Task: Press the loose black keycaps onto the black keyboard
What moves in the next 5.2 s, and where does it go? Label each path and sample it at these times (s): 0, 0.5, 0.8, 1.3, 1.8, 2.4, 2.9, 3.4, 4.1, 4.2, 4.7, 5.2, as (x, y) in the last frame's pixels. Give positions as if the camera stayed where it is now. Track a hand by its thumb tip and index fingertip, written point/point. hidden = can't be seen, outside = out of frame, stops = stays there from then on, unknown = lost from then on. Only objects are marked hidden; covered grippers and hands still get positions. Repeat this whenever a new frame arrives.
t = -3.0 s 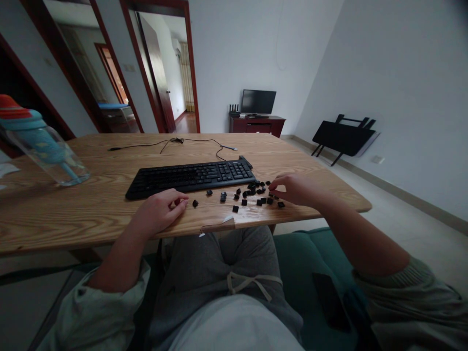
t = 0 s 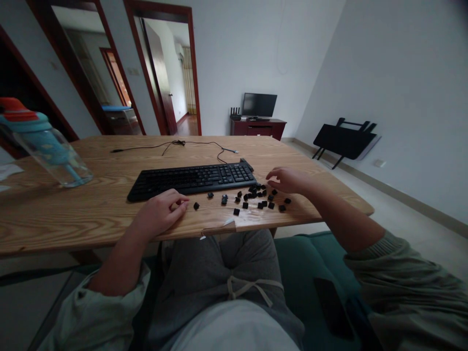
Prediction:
right hand: (271, 184)/(268, 182) (267, 185)/(265, 187) (268, 181)/(264, 183) (270, 191)/(261, 191) (270, 184)/(264, 185) (265, 187)/(256, 187) (261, 194)/(252, 192) (261, 194)/(253, 193) (258, 192)/(256, 194) (259, 191)/(256, 194) (260, 194)/(256, 194) (263, 193)/(255, 194)

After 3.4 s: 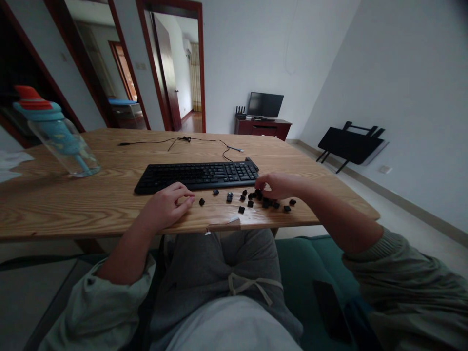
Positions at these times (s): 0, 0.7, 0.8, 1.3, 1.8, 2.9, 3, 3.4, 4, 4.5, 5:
black keycap: hidden hidden hidden hidden hidden hidden (263, 197) (263, 196) (240, 187) (211, 209) (208, 205)
left hand: (193, 200)/(193, 200) (193, 199)/(193, 200) (193, 199)/(193, 200) (193, 198)/(192, 199) (194, 199)/(193, 200) (194, 199)/(193, 200) (194, 199)/(193, 201) (193, 198)/(193, 200) (240, 194)/(243, 184) (209, 214)/(216, 208) (209, 210)/(208, 205)
right hand: (265, 194)/(258, 192) (263, 191)/(261, 193) (264, 191)/(260, 193) (264, 194)/(261, 194) (268, 193)/(260, 193) (268, 200)/(268, 204) (268, 199)/(267, 202) (266, 199)/(266, 201) (243, 186)/(241, 184) (212, 210)/(215, 207) (210, 216)/(208, 213)

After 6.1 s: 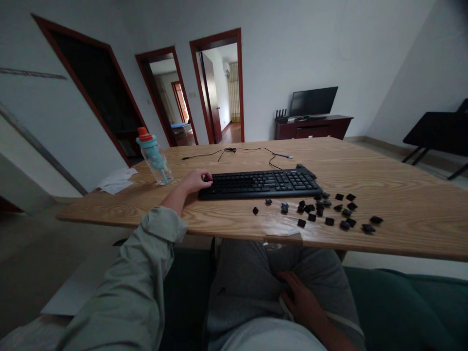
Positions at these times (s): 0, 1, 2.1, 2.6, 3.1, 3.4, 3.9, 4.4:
right hand: (287, 294)/(275, 277) (287, 295)/(276, 286) stops

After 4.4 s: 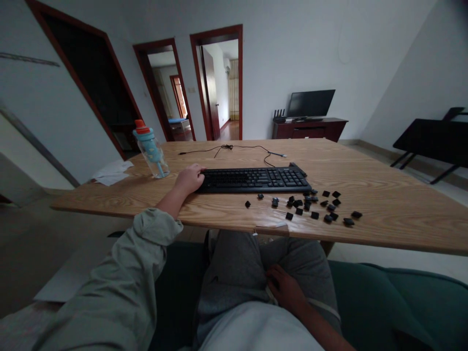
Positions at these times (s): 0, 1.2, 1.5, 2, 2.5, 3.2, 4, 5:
black keycap: (247, 204) (248, 203) (222, 178) (202, 177) (203, 172) (206, 174) hidden hidden
left hand: (201, 175)/(206, 171) (251, 205)/(253, 203) (229, 183)/(229, 180) (209, 180)/(208, 180) (210, 176)/(210, 174) (212, 177)/(213, 177) (209, 178)/(211, 181) (253, 204)/(247, 203)

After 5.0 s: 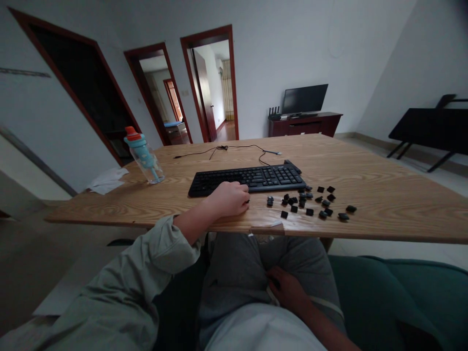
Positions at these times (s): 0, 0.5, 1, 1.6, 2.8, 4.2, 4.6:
black keycap: (249, 197) (245, 198) (243, 198) (206, 175) (206, 175) hidden hidden
left hand: (248, 204)/(242, 203) (247, 202)/(249, 201) (246, 203)/(246, 202) (210, 179)/(211, 178) stops

